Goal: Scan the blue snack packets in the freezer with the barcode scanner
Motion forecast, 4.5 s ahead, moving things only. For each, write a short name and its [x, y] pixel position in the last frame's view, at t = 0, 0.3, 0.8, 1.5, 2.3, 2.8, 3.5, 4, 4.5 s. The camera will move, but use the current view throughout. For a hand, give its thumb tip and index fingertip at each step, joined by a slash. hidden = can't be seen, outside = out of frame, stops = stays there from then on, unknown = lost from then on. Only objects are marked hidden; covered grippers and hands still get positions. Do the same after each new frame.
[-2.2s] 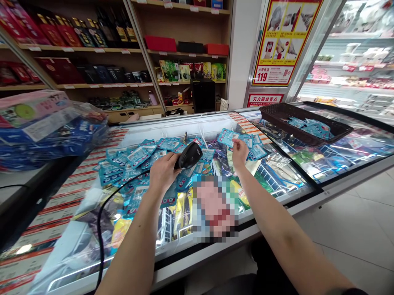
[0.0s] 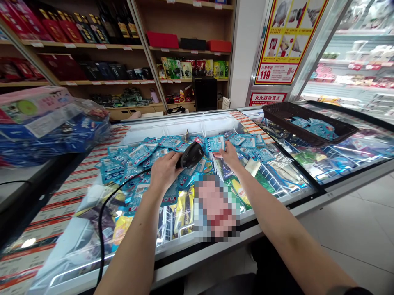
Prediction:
black corded barcode scanner: [191, 155] [193, 156] [194, 157] [192, 156] [190, 155] [188, 155] [178, 157] [182, 160] [185, 160]
blue snack packet: [214, 144] [214, 143] [215, 143] [216, 143] [238, 141] [231, 145] stops
blue snack packet: hidden hidden hidden hidden hidden hidden [203, 161] [203, 153] [202, 151]
left hand: [183, 166]/[184, 156] [183, 166]/[184, 156] [185, 167]/[186, 157] [184, 167]/[184, 157] [182, 166]/[183, 156] [181, 165]/[180, 156] [169, 167]/[170, 157] [171, 171]/[174, 160] [175, 172]/[177, 160]
right hand: [221, 150]/[220, 142] [221, 149]/[220, 142] [221, 148]/[220, 142] [222, 148]/[221, 141] [239, 142]/[248, 136] [231, 145]/[235, 138] [200, 173]/[201, 158] [207, 157]/[209, 147] [210, 154]/[210, 151]

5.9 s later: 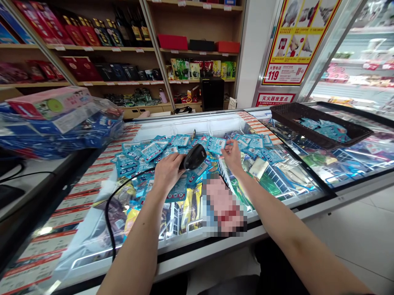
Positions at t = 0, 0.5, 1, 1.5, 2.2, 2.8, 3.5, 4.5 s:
black corded barcode scanner: [194, 157] [187, 154] [185, 155] [188, 158] [189, 159] [191, 159] [193, 159] [194, 156]
blue snack packet: [216, 145] [234, 144] [231, 144] hidden hidden hidden hidden hidden
left hand: [184, 168]/[186, 157] [180, 166]/[179, 156] [179, 167]/[178, 156] [179, 168]/[180, 158] [181, 170]/[182, 158] [182, 169]/[184, 158] stops
right hand: [223, 149]/[225, 142] [231, 146]/[233, 140] [223, 149]/[222, 145] [208, 153]/[209, 143] [207, 154]/[215, 148] [209, 155]/[216, 143] [212, 149]/[216, 144] [215, 147]/[217, 149]

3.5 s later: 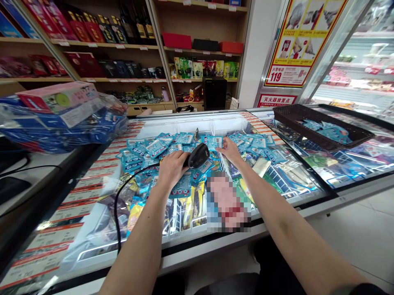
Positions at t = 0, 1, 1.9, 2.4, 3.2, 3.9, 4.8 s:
black corded barcode scanner: [198, 156] [199, 153] [195, 154] [191, 151] [192, 152] [196, 153] [200, 154]
blue snack packet: [214, 143] [213, 141] [232, 139] [230, 139] [230, 139] hidden hidden
blue snack packet: hidden hidden hidden [203, 163] [207, 160] [215, 144] [215, 143]
right hand: [217, 147]/[220, 142] [219, 145]/[221, 147] [228, 142]/[230, 138] [215, 147]/[218, 153] [208, 164]/[212, 155] [222, 146]/[224, 137] [223, 146]/[222, 142]

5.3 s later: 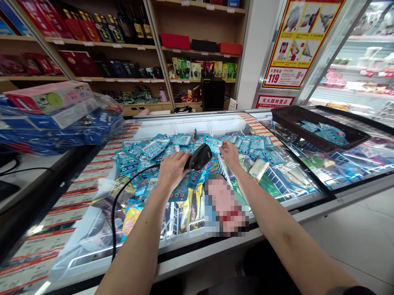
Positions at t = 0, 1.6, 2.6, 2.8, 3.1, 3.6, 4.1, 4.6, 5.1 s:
black corded barcode scanner: [199, 157] [186, 152] [194, 156] stops
blue snack packet: [214, 145] [230, 140] hidden hidden hidden hidden hidden hidden hidden
left hand: [189, 167]/[192, 156] [179, 163]/[178, 153] [185, 167]/[186, 156] stops

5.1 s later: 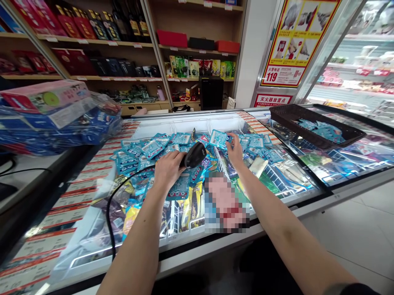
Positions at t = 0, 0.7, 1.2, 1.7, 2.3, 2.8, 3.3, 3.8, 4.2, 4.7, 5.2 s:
black corded barcode scanner: [195, 155] [191, 154] [185, 151] [186, 151] [189, 153] [192, 155] [193, 157] [194, 157] [192, 156] [185, 151] [186, 151]
blue snack packet: [219, 139] [233, 141] [233, 141] [233, 141] hidden hidden hidden hidden hidden hidden hidden
blue snack packet: hidden hidden [203, 162] [203, 162] [211, 144] [214, 147] [214, 145] [215, 145] [217, 142] [233, 140] [231, 141]
left hand: [185, 166]/[187, 155] [183, 165]/[183, 155] [177, 162]/[177, 152] [178, 163]/[178, 152] [180, 163]/[180, 153] [182, 167]/[185, 155] [184, 167]/[186, 156] [184, 167]/[186, 156] [183, 167]/[185, 156] [179, 163]/[178, 152] [179, 163]/[178, 152]
right hand: [229, 142]/[228, 135] [233, 146]/[237, 140] [212, 152]/[211, 153] [197, 176]/[203, 167] [219, 145]/[221, 144] [223, 143]/[221, 141] [224, 143]/[221, 140] [225, 142]/[222, 140] [229, 140]/[226, 137] [236, 141]/[240, 136] [228, 147]/[230, 143]

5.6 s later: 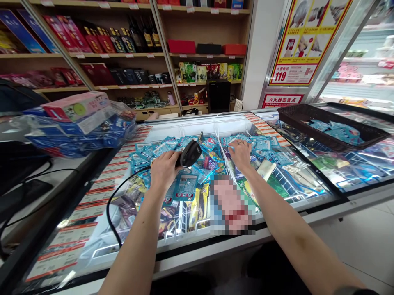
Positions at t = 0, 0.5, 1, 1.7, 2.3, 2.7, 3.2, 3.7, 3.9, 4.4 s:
black corded barcode scanner: [190, 154] [176, 159] [178, 160] [200, 156] [207, 157] [208, 158] [205, 156] [196, 155] stops
blue snack packet: [185, 187] [185, 187] [195, 176] [222, 147] [223, 147] [224, 146] [225, 145] [244, 145] [244, 147] [242, 148]
left hand: [181, 166]/[181, 155] [170, 169]/[169, 159] [170, 171]/[170, 161] [191, 167]/[193, 156] [198, 167]/[200, 157] [199, 167]/[201, 158] [196, 166]/[197, 157] [189, 165]/[188, 156] stops
right hand: [230, 148]/[229, 146] [203, 173]/[203, 169] [198, 174]/[204, 166] [227, 150]/[228, 147] [227, 150]/[228, 149] [227, 150]/[228, 149] [231, 147]/[233, 142] [254, 146]/[256, 140] [254, 148]/[256, 142] [241, 147]/[246, 143]

